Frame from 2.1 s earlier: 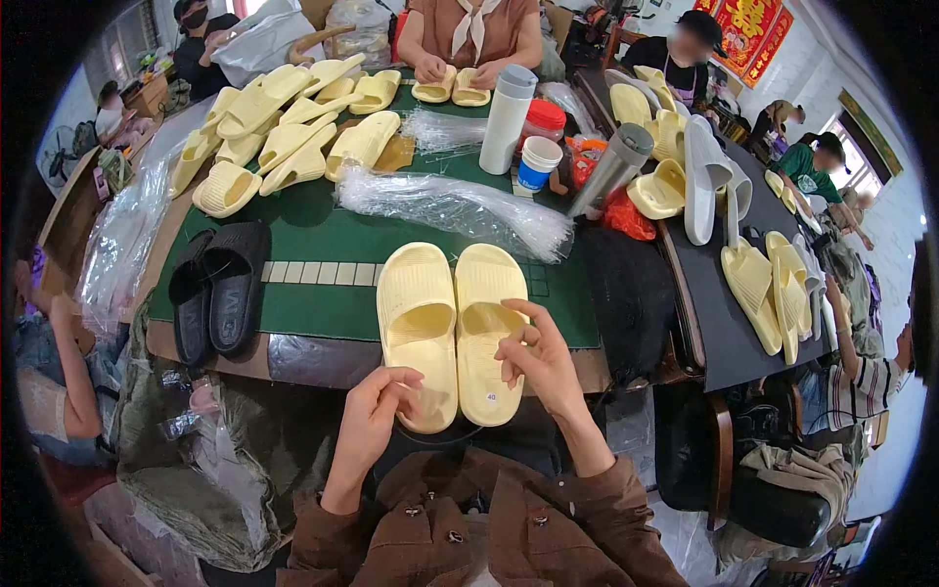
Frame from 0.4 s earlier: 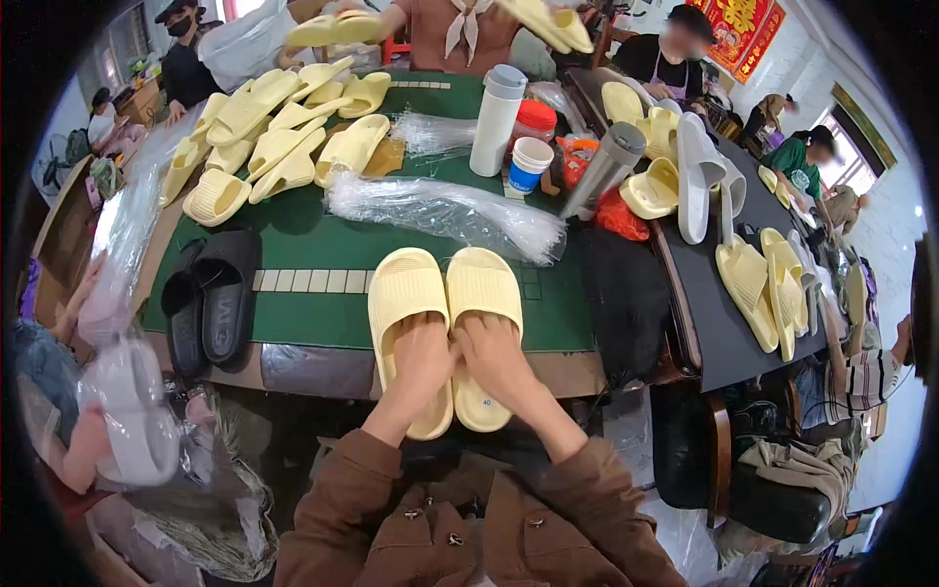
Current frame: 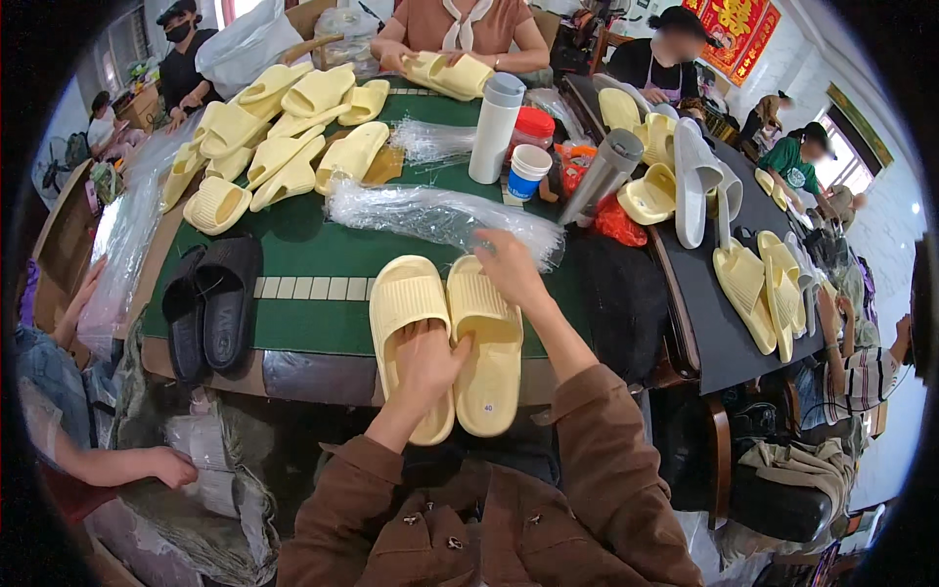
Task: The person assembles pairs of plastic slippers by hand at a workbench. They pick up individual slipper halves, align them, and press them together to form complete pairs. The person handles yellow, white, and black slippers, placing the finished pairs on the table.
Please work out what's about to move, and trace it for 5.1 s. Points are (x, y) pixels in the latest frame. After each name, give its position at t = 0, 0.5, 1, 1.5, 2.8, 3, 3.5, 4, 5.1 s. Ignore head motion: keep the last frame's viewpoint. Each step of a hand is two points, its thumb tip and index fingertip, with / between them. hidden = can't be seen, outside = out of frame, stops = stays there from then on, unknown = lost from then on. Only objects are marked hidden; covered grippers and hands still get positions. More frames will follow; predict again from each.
yellow slipper: (742, 292) (742, 292) (742, 292) (742, 292) (742, 292) (742, 292) (742, 292) (742, 292) (710, 285)
thin clear plastic tie: hidden (435, 269) (442, 261) (433, 254) (437, 248) (437, 248) (436, 249) hidden hidden
left hand: (468, 336)/(436, 316) (464, 341)/(434, 320) (462, 346)/(436, 328) (431, 255)/(429, 247) (424, 247)/(427, 252) (429, 253)/(431, 255) (433, 257)/(432, 257) (423, 259)/(422, 256) (423, 264)/(426, 259)
right hand: (474, 249)/(472, 239) (441, 269)/(443, 264) (445, 258)/(448, 255) (441, 255)/(443, 248) (452, 249)/(450, 245) (449, 250)/(446, 245) (446, 256)/(439, 244) (466, 241)/(452, 252) (738, 293)/(735, 268)

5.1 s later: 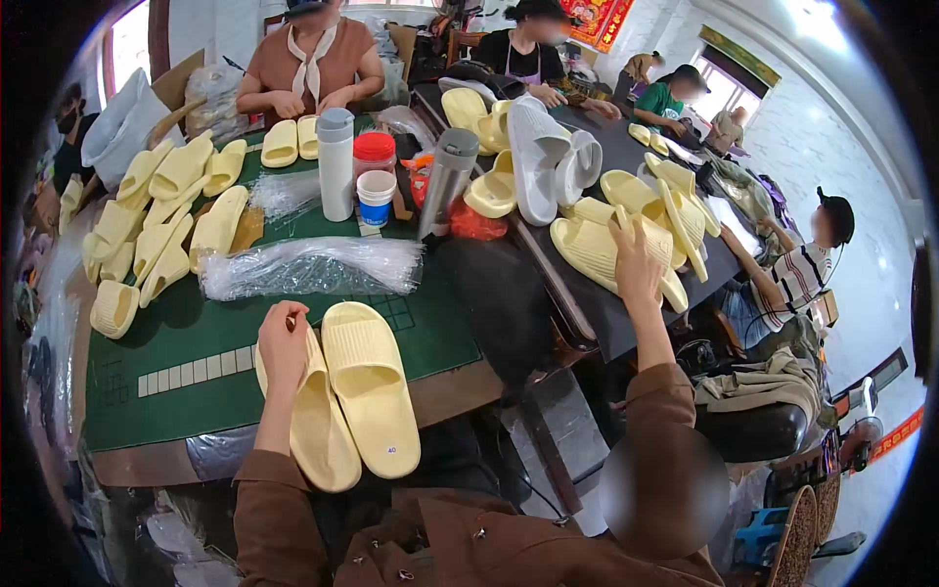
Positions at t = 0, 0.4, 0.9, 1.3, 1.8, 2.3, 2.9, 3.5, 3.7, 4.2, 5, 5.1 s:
yellow slipper: (310, 404) (310, 404) (310, 404) (310, 404) (310, 404) (310, 404) (310, 404) (310, 404) (310, 404) (289, 394) (112, 417) (105, 424)
yellow slipper: (368, 386) (368, 386) (368, 386) (368, 386) (368, 386) (368, 386) (368, 386) (368, 386) (368, 386) (361, 389) (140, 387) (132, 396)
yellow slipper: (590, 252) (601, 292) (604, 309) (587, 316) (587, 316) (587, 316) (588, 316) (590, 299) (618, 294) (468, 354) (309, 383) (309, 383)
yellow slipper: (656, 261) (656, 261) (656, 261) (648, 252) (647, 251) (634, 248) (628, 241) (580, 257) (578, 258) (398, 315) (369, 340) (364, 343)
left hand: (298, 316)/(300, 311) (299, 316)/(301, 312) (299, 315)/(301, 312) (300, 315)/(302, 312) (299, 316)/(301, 312) (300, 315)/(302, 312) (303, 314)/(305, 313) (303, 314)/(304, 311) (297, 310)/(298, 303) (363, 418)/(341, 384) (140, 411)/(130, 399) (150, 407)/(138, 393)
right hand: (626, 250)/(616, 226) (634, 279)/(617, 258) (628, 291)/(624, 273) (642, 281)/(629, 257) (621, 244)/(604, 223) (597, 242)/(596, 228) (613, 298)/(606, 268) (605, 270)/(598, 265) (631, 260)/(617, 252) (473, 330)/(455, 307) (371, 349)/(361, 323) (385, 350)/(372, 328)

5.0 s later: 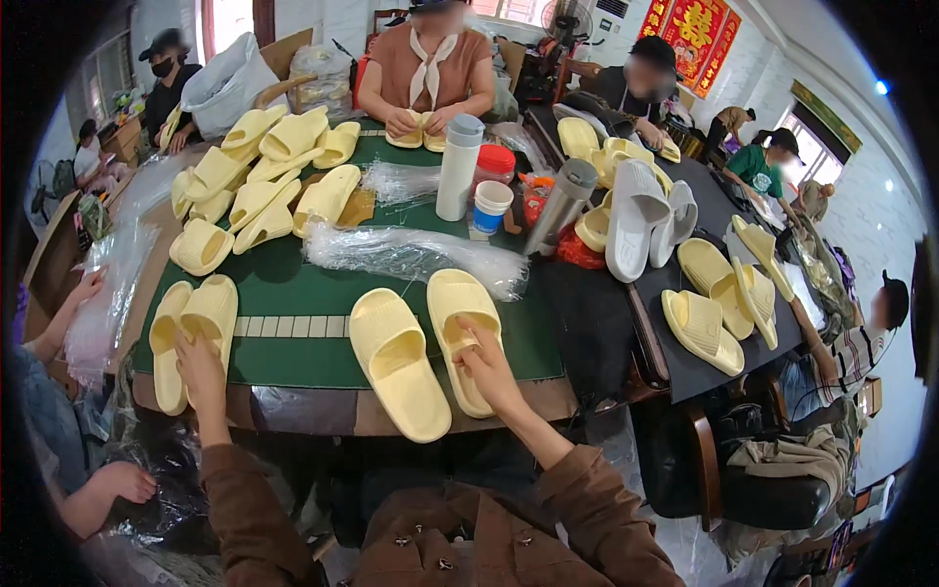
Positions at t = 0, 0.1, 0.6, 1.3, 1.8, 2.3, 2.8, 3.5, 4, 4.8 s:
yellow slipper: (170, 346) (163, 350) (105, 310) (105, 310) (105, 310) (105, 310) (105, 310) (105, 310) (105, 310) hidden
yellow slipper: (211, 326) (204, 332) (123, 317) (123, 317) (123, 317) (123, 317) (123, 317) (123, 317) (123, 317) hidden
yellow slipper: (398, 362) (398, 362) (396, 361) (402, 358) (394, 366) (334, 381) (329, 384) (332, 381) (344, 391) (344, 391)
yellow slipper: (465, 336) (460, 338) (466, 340) (471, 355) (465, 364) (403, 371) (402, 374) stops
yellow slipper: (701, 330) (701, 330) (701, 330) (685, 308) (674, 348) (481, 362) (439, 369) stops
yellow slipper: (713, 283) (713, 283) (713, 283) (717, 278) (666, 295) (482, 298) (490, 323) (501, 325) (509, 327) (509, 327)
thin clear plastic tie: hidden hidden hidden hidden hidden (347, 304) (347, 304) (347, 304) (372, 303) (365, 302)
left hand: (200, 349)/(192, 335) (214, 348)/(205, 331) (430, 364)/(413, 315) (443, 358)/(463, 327) (446, 367)/(465, 337) (384, 375)/(397, 342) (385, 377)/(400, 339) (393, 375)/(406, 338) (361, 322)/(359, 302) (354, 291)/(356, 284)
right hand: (461, 345)/(456, 319) (475, 349)/(466, 326) (687, 329)/(672, 316) (703, 296)/(706, 285) (687, 330)/(685, 319) (510, 344)/(510, 328) (526, 342)/(525, 311) (409, 227)/(382, 198) (412, 292)/(398, 293) (378, 304)/(374, 303)

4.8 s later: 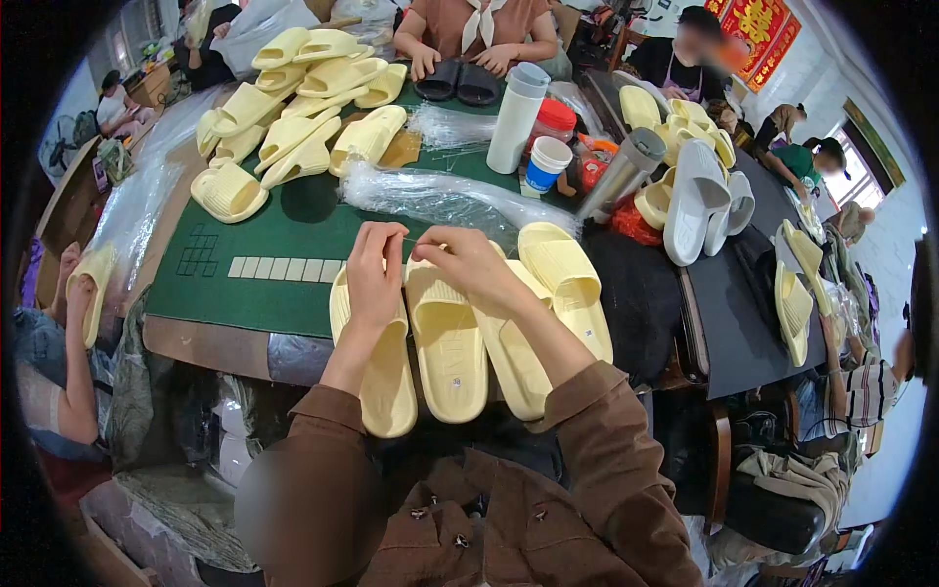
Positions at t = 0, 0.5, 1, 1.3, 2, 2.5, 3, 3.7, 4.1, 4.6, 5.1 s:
yellow slipper: (376, 352) (376, 352) (376, 352) (376, 352) (376, 352) (376, 352) (372, 335) (189, 297) stops
yellow slipper: (446, 336) (446, 336) (446, 336) (446, 336) (446, 336) (446, 336) (447, 330) (233, 273) (239, 281) stops
yellow slipper: (514, 340) (514, 340) (514, 340) (514, 340) (514, 340) (514, 340) (514, 340) (514, 340) (489, 355) (450, 352) (446, 356)
yellow slipper: (566, 291) (566, 291) (566, 291) (566, 291) (566, 291) (566, 291) (563, 301) (556, 301) (537, 331) (518, 357) (518, 357)
thin clear plastic tie: hidden hidden hidden hidden hidden hidden hidden hidden hidden (485, 261) (470, 245)
left hand: (398, 237)/(401, 229) (414, 249)/(414, 244) (446, 319)/(460, 303) unknown
right hand: (423, 254)/(419, 251) (433, 243)/(430, 243) (439, 243)/(438, 244) (435, 244)/(435, 244) (439, 241)/(434, 240) (571, 215)/(555, 202) (576, 264)/(576, 244) (565, 270)/(563, 258) (555, 295)/(558, 293) (494, 261)/(502, 257) (475, 253)/(477, 253)

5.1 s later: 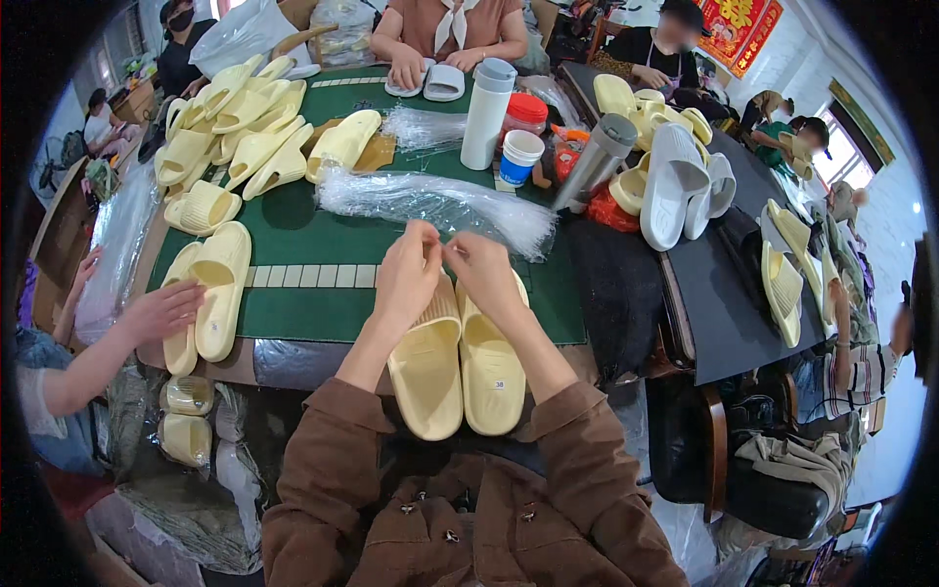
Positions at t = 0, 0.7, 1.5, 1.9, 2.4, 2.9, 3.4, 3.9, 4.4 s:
yellow slipper: hidden hidden (769, 317) (769, 317) (769, 317) (769, 317) (763, 313) (729, 303) (731, 301)
left hand: (441, 248)/(434, 238) (443, 251)/(441, 247) (439, 249)/(436, 249) (432, 249)/(429, 243) (426, 250)/(430, 249) (429, 257)/(435, 255) (430, 261)/(435, 259) stops
right hand: (449, 249)/(451, 250) (454, 256)/(454, 252) (452, 260)/(454, 255) (457, 256)/(458, 252) (468, 248)/(464, 244) (688, 277)/(673, 265) (776, 311)/(793, 310) (745, 280)/(757, 272) (753, 275)/(764, 279)

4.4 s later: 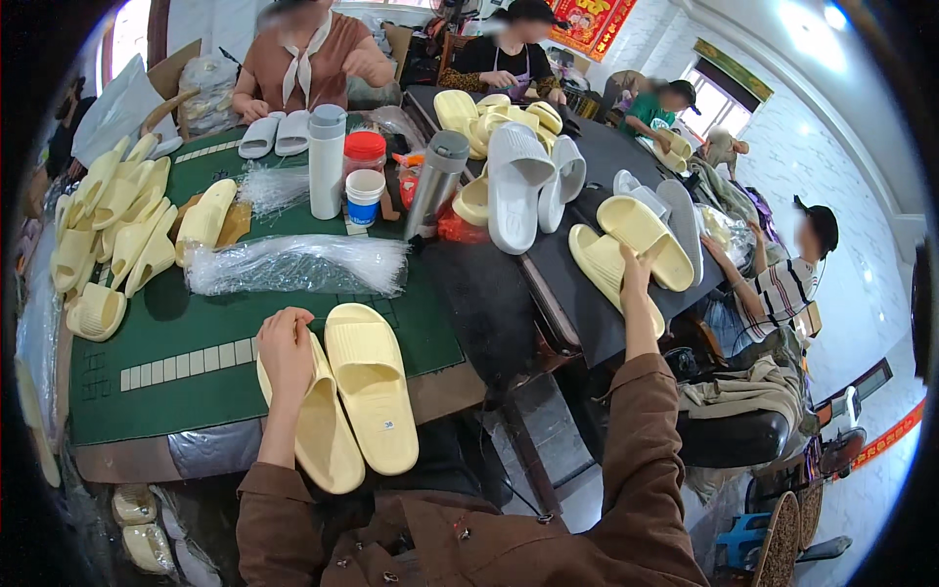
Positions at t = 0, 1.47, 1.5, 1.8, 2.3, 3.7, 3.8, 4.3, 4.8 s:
yellow slipper: (315, 408) (296, 391) (294, 393) (230, 405) (88, 408) stops
yellow slipper: (371, 386) (366, 386) (363, 388) (290, 391) (117, 382) (109, 401) stops
yellow slipper: (610, 274) (578, 309) (577, 307) (586, 302) (583, 303) (311, 386) stops
yellow slipper: (646, 241) (601, 284) (598, 283) (601, 282) (601, 279) (372, 366) stops
left hand: (301, 322)/(306, 320) (356, 433)/(344, 403) (359, 430)/(347, 399) (283, 417)/(268, 390) (109, 400)/(99, 389) (342, 362)/(317, 319) (350, 356)/(329, 313) (347, 363)/(339, 327) (349, 362)/(341, 327)
right hand: (626, 243)/(639, 244) (602, 296)/(605, 292) (602, 297)/(604, 291) (606, 296)/(608, 292) (605, 294)/(606, 289) (423, 345)/(409, 329) (428, 336)/(410, 332) (337, 192)/(300, 159) (412, 240)/(404, 228)

